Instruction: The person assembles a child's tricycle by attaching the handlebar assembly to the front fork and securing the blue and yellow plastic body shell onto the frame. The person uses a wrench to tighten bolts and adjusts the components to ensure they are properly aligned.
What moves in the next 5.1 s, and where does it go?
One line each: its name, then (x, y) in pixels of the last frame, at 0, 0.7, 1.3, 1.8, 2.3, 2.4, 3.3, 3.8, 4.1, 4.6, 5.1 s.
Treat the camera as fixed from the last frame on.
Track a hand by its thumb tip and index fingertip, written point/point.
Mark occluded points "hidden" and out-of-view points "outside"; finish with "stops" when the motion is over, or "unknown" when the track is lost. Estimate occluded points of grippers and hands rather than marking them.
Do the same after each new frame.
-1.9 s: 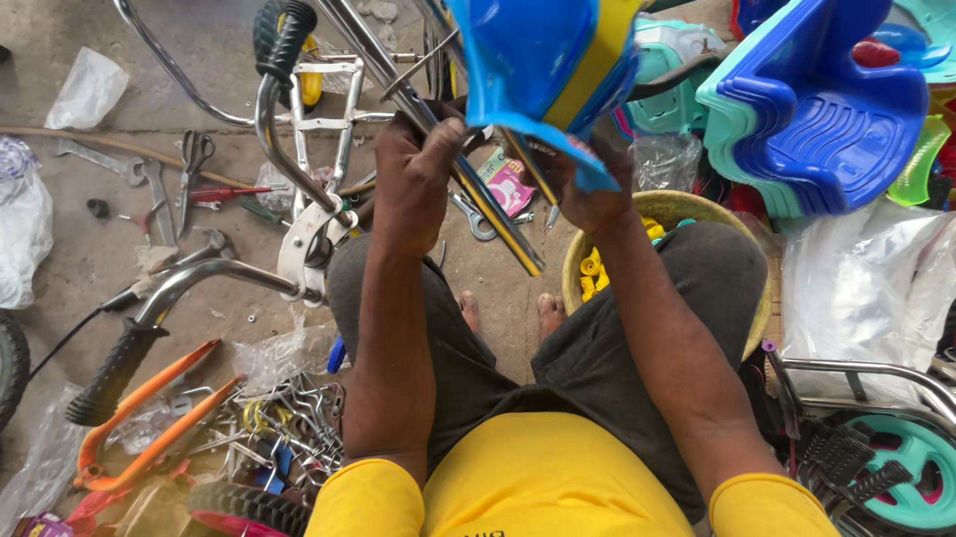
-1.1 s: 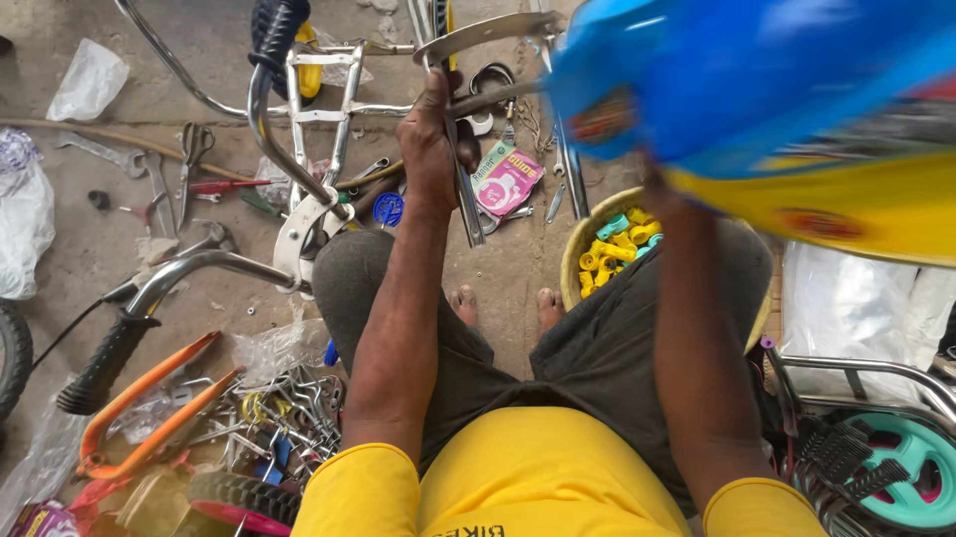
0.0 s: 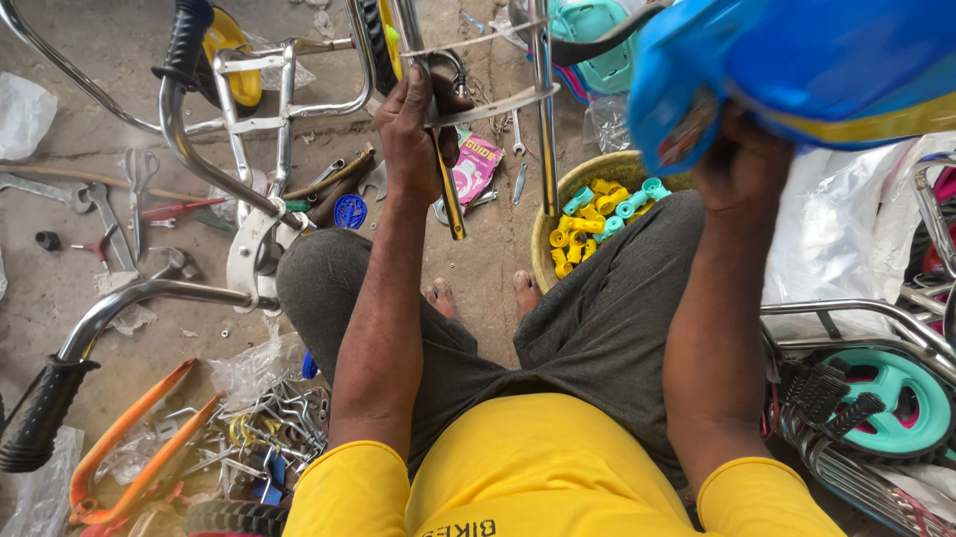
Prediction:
blue and yellow plastic body shell: (822, 63) (534, 53) (534, 58) (486, 39) (469, 32) (472, 36) (563, 40) (716, 31) (655, 40) (556, 52) (548, 64)
chrome tube frame with cross brackets: (475, 42) (471, 217) (478, 219) (455, 220) (466, 219) (467, 222) (467, 202) (506, 49) (491, 69) (477, 219) (469, 226)
left hand: (411, 71)/(447, 90) (445, 97)/(491, 116) (433, 101)/(483, 104) (394, 84)/(444, 91) (387, 87)/(434, 78) (387, 89)/(436, 82) (429, 97)/(479, 113) (439, 96)/(480, 84) (455, 106)/(496, 105) (441, 98)/(482, 130) (432, 96)/(477, 132)
right hand: (730, 111)/(735, 75) (578, 107)/(585, 79) (605, 95)/(582, 79) (579, 104)/(565, 55) (584, 95)/(583, 37) (591, 93)/(584, 39) (616, 89)/(609, 53) (691, 89)/(678, 59) (652, 91)/(648, 71) (618, 87)/(613, 74) (616, 86)/(607, 68)

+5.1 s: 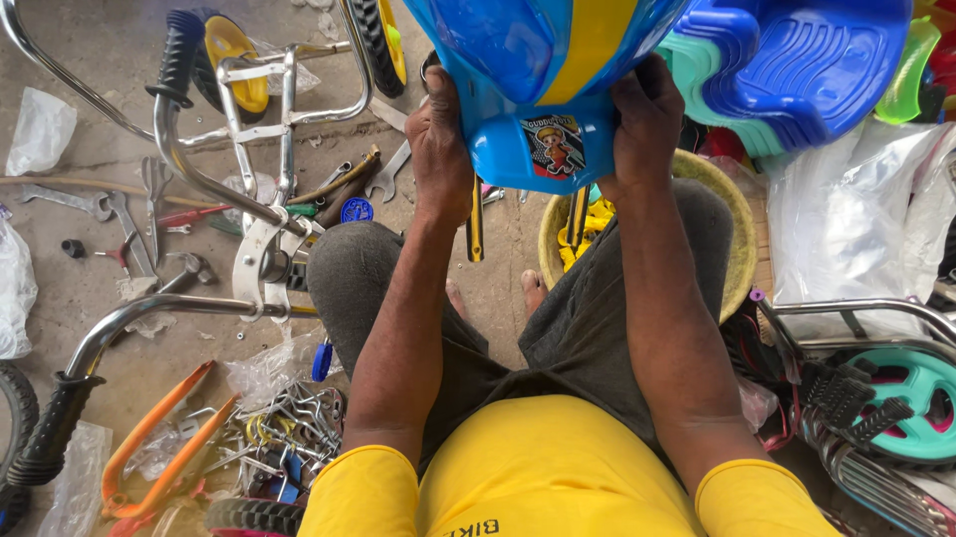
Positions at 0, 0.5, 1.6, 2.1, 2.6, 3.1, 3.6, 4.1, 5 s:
blue and yellow plastic body shell: (550, 52) (544, 66) (487, 33) (474, 21) (468, 20) (486, 18) (510, 16) (529, 17) (611, 12)
chrome tube frame with cross brackets: (475, 221) (473, 221) (467, 218) (484, 223) (489, 222) (498, 225) (497, 222) (508, 225) (516, 233)
left hand: (432, 91)/(480, 126) (443, 93)/(485, 114) (404, 74)/(439, 64) (411, 81)/(447, 72) (412, 84)/(449, 71) (422, 89)/(467, 88) (428, 79)/(477, 84) (445, 87)/(492, 95) (461, 94)/(529, 87)
right hand: (621, 71)/(612, 53) (624, 71)/(618, 61) (623, 66)/(613, 56) (625, 56)/(612, 49) (622, 36)/(611, 39) (645, 30)/(590, 23) (662, 30)/(590, 27) (674, 28)/(607, 24) (685, 57)/(661, 29)

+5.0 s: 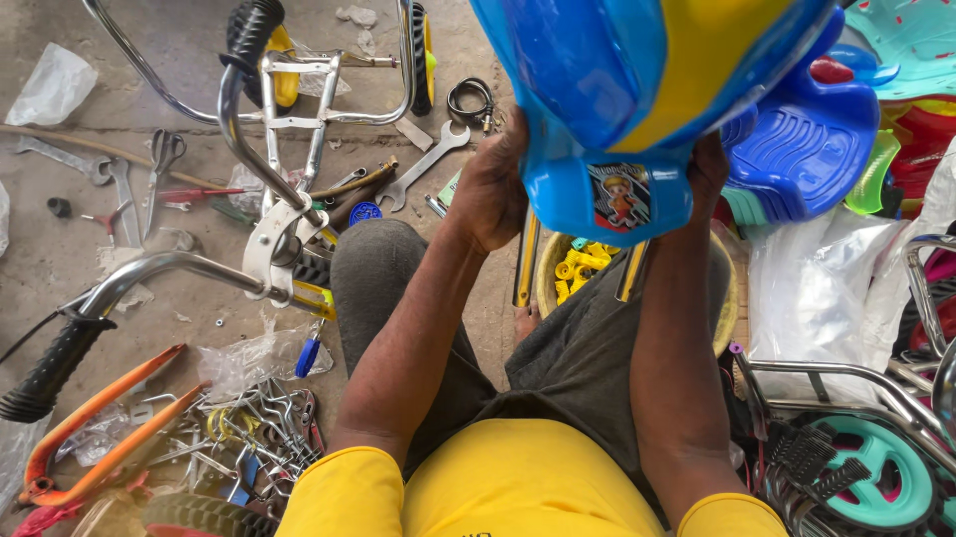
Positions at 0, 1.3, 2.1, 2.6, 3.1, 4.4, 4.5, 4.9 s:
blue and yellow plastic body shell: (650, 75) (559, 63) (565, 53) (573, 60) (593, 64) (925, 180) (930, 211) (907, 251)
chrome tube frame with cross brackets: (527, 257) (498, 250) (503, 251) (502, 251) (502, 249) (830, 168) (827, 193) (808, 207)
left hand: (507, 118)/(566, 125) (463, 107)/(510, 98) (469, 108)/(511, 106) (476, 104)/(519, 97) (481, 104)/(523, 101) (739, 292)/(706, 241) (742, 303)/(710, 250) (722, 313)/(694, 253)
right hand: (706, 127)/(688, 99) (695, 117)/(639, 90) (699, 117)/(639, 91) (698, 116)/(639, 93) (707, 115)/(649, 81) (729, 160)/(696, 139) (731, 163)/(699, 143) (737, 175)/(706, 162)

